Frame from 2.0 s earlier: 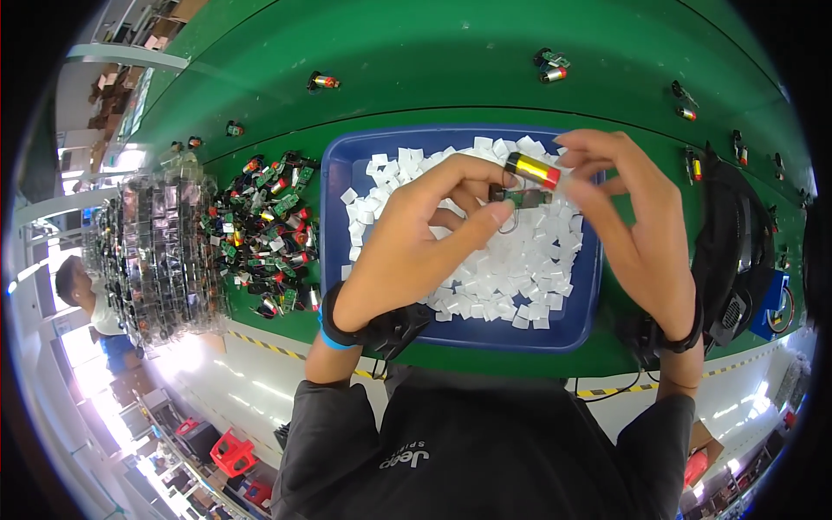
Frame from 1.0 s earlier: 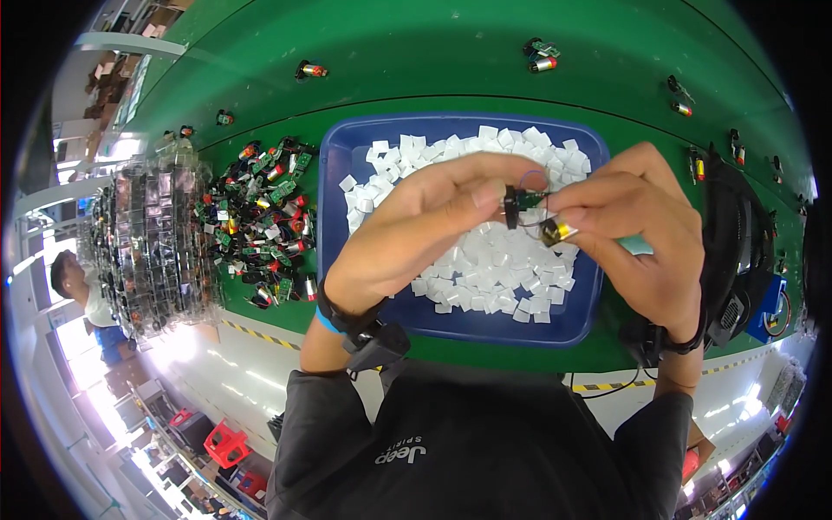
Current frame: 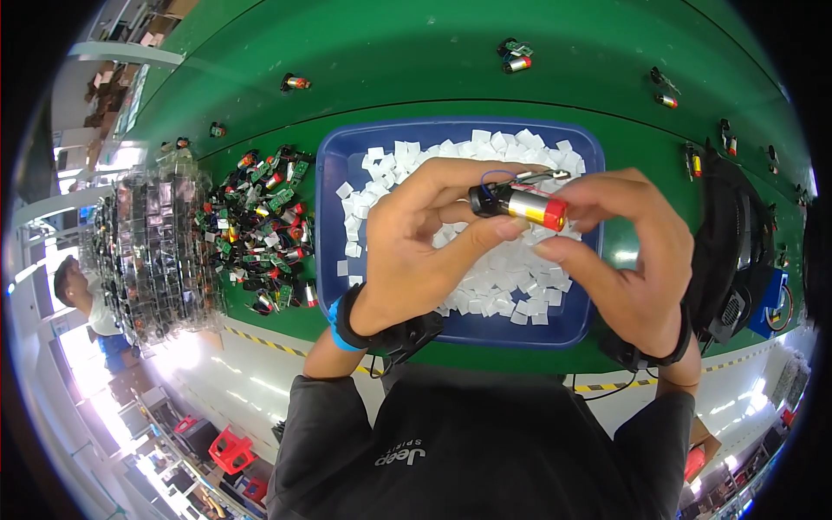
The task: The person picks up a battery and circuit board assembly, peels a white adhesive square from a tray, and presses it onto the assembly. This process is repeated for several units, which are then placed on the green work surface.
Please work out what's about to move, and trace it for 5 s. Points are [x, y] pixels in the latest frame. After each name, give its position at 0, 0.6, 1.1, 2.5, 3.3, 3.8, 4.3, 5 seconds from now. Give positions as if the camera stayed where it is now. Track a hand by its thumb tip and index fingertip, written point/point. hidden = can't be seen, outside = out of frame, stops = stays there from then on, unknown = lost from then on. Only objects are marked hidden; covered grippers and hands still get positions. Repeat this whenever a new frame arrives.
battery and circuit board assembly: [520, 200] [541, 213] [537, 142] [365, 53] stops
battery and circuit board assembly: [516, 55] [516, 55] [516, 55] [539, 197] [522, 169] [510, 219] [481, 221] [489, 211]
left hand: [515, 219]/[506, 162] [523, 230]/[524, 185] [535, 149]/[525, 118] [489, 212]/[506, 201] [502, 199]/[501, 160] [500, 222]/[507, 187] [503, 230]/[521, 191] [508, 227]/[516, 178]
right hand: [547, 245]/[568, 192] [560, 227]/[566, 172] [566, 214]/[558, 143] [536, 197]/[530, 192] [579, 191]/[573, 170] [553, 213]/[554, 178] [550, 238]/[539, 212] [553, 242]/[574, 205]

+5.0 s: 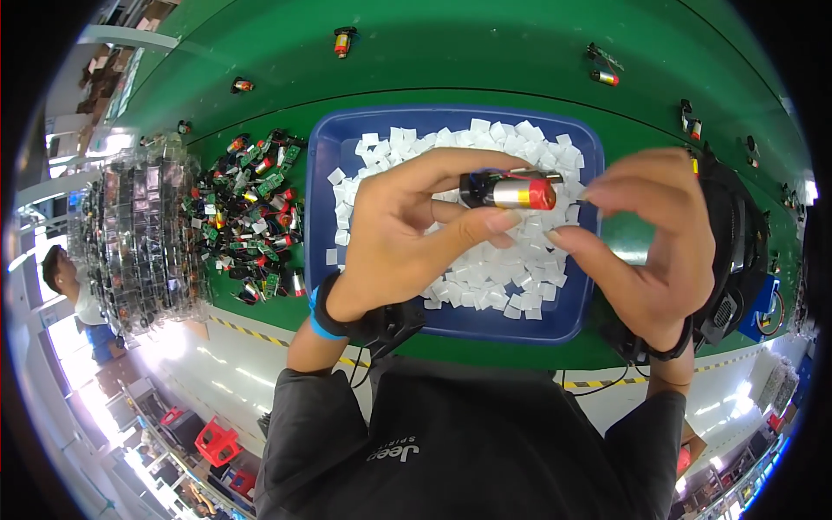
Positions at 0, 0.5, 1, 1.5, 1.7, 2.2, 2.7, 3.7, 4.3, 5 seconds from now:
battery and circuit board assembly: [510, 190] [525, 206] [470, 94] [286, 60] stops
battery and circuit board assembly: hidden hidden hidden hidden [259, 131] [512, 194] [511, 188] [523, 182] [519, 170] [529, 224]
left hand: [510, 217]/[519, 167] [511, 236]/[511, 174] [480, 112]/[477, 85] [295, 143]/[300, 116] [279, 137]/[276, 112] [493, 233]/[487, 160] [472, 224]/[510, 217] [510, 224]/[510, 165] [495, 187]/[493, 162] [501, 213]/[515, 215]
right hand: [555, 233]/[580, 196] [543, 226]/[536, 216] [536, 238]/[542, 196] [544, 250]/[548, 209] [537, 252]/[536, 215] [530, 246]/[547, 188] [547, 231]/[546, 186] [551, 197]/[559, 183] [572, 189]/[573, 159] [558, 248]/[557, 232]

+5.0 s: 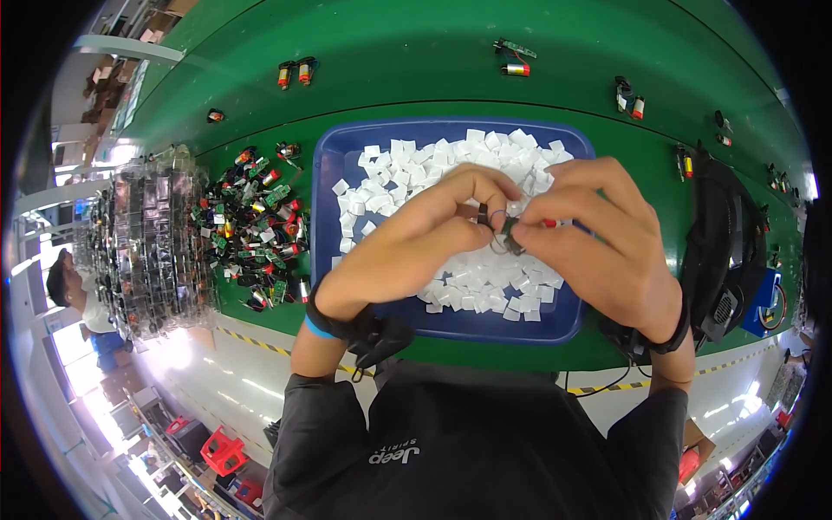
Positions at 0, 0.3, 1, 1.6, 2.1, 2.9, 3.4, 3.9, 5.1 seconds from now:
battery and circuit board assembly: [515, 226] [508, 211] [507, 209] [513, 201] [522, 207] [468, 117] [404, 41] hidden [354, 62]
battery and circuit board assembly: [515, 58] [515, 58] [515, 58] [515, 58] [515, 58] [515, 58] [515, 58] [522, 86] [574, 124]
left hand: [488, 216]/[503, 219] [492, 194]/[519, 194] [487, 224]/[516, 186] [517, 227]/[524, 182] [511, 234]/[512, 171] [473, 139]/[467, 114] [428, 32]/[413, 18] [433, 57]/[435, 38] [448, 168]/[467, 173]
right hand: [545, 248]/[541, 232] [543, 246]/[533, 231] [540, 232]/[528, 192] [545, 217]/[539, 197] [540, 248]/[549, 205] [553, 245]/[558, 222] [583, 303]/[597, 294] [578, 301]/[601, 291] [532, 203]/[546, 170]

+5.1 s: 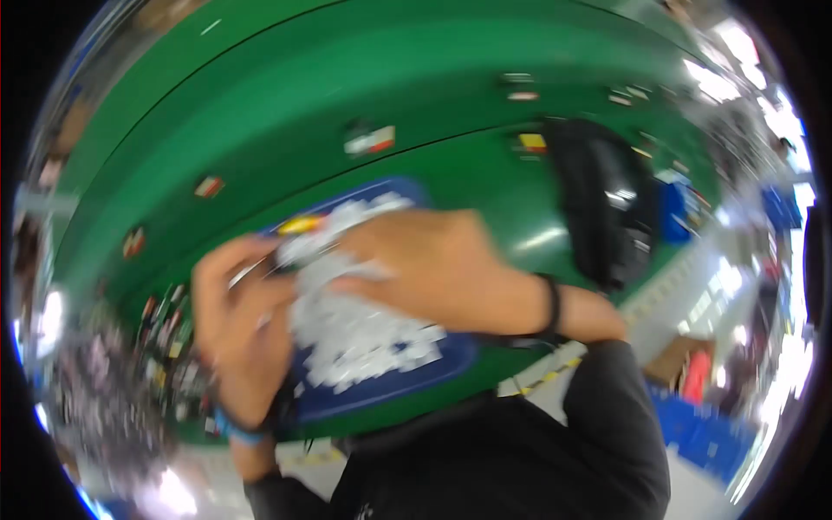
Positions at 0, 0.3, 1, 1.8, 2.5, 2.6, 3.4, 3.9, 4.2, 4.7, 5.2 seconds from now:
battery and circuit board assembly: [279, 247] [303, 290] [311, 324] [337, 300] [346, 317] [348, 318] [352, 313] [325, 318] [337, 313] [354, 312] [285, 220]
left hand: [274, 284]/[283, 286] [273, 316]/[285, 322] [288, 322]/[287, 308] [295, 301]/[295, 297] [299, 304]/[312, 281] [303, 304]/[314, 280] [387, 323]/[372, 278] [359, 322]/[338, 271] [372, 323]/[349, 276] [364, 323]/[360, 289] [294, 221]/[286, 207]
right hand: [350, 283]/[345, 250] [347, 304]/[344, 289] [362, 332]/[363, 324] [346, 320]/[340, 294] [371, 332]/[377, 322] [375, 332]/[381, 323] [396, 299]/[382, 299] [400, 327]/[401, 287] [394, 314]/[390, 287] [395, 311]/[398, 307] [400, 304]/[397, 289]

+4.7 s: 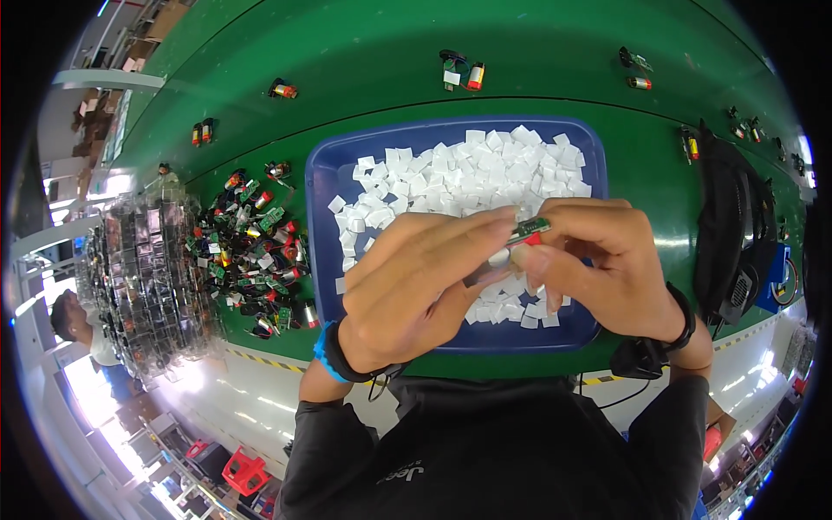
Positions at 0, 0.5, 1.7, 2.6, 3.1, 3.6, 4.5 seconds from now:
battery and circuit board assembly: [512, 247] [426, 113] [337, 95] stops
battery and circuit board assembly: [462, 71] [462, 71] [510, 184] [519, 212] [504, 232] [501, 218] [533, 223]
left hand: [478, 263]/[503, 222] [425, 124]/[418, 107] [500, 249]/[499, 199] [490, 227]/[489, 202] [492, 218]/[506, 184] [507, 250]/[508, 203] [519, 251]/[520, 189]
right hand: [524, 263]/[526, 260] [525, 257]/[529, 238] [544, 210]/[550, 193] [532, 230]/[531, 192] [533, 243]/[538, 234] [540, 234]/[533, 219] [543, 242]/[533, 228]

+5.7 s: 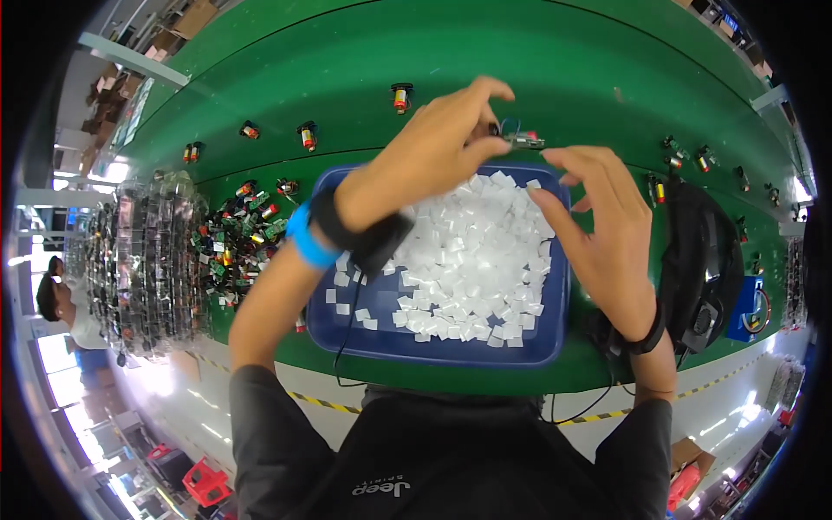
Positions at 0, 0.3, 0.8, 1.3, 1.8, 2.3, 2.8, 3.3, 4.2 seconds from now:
battery and circuit board assembly: [517, 135] [489, 219] [469, 237] [465, 221] [481, 234] [461, 268] [456, 250] [444, 227] [473, 244]
left hand: [503, 148]/[506, 117] [466, 242]/[484, 211] [452, 286]/[466, 251] [463, 264]/[464, 223] [467, 269]/[463, 244] [451, 250]/[462, 251] [461, 274]/[466, 239] [457, 260]/[447, 219] [476, 264]/[478, 227]
right hand: [549, 188]/[556, 158] [518, 226]/[521, 212] [501, 268]/[497, 263] [504, 242]/[509, 230] [504, 243]/[497, 216] [497, 273]/[495, 272] [493, 267]/[487, 249] [505, 268]/[519, 235] [496, 262]/[492, 247]

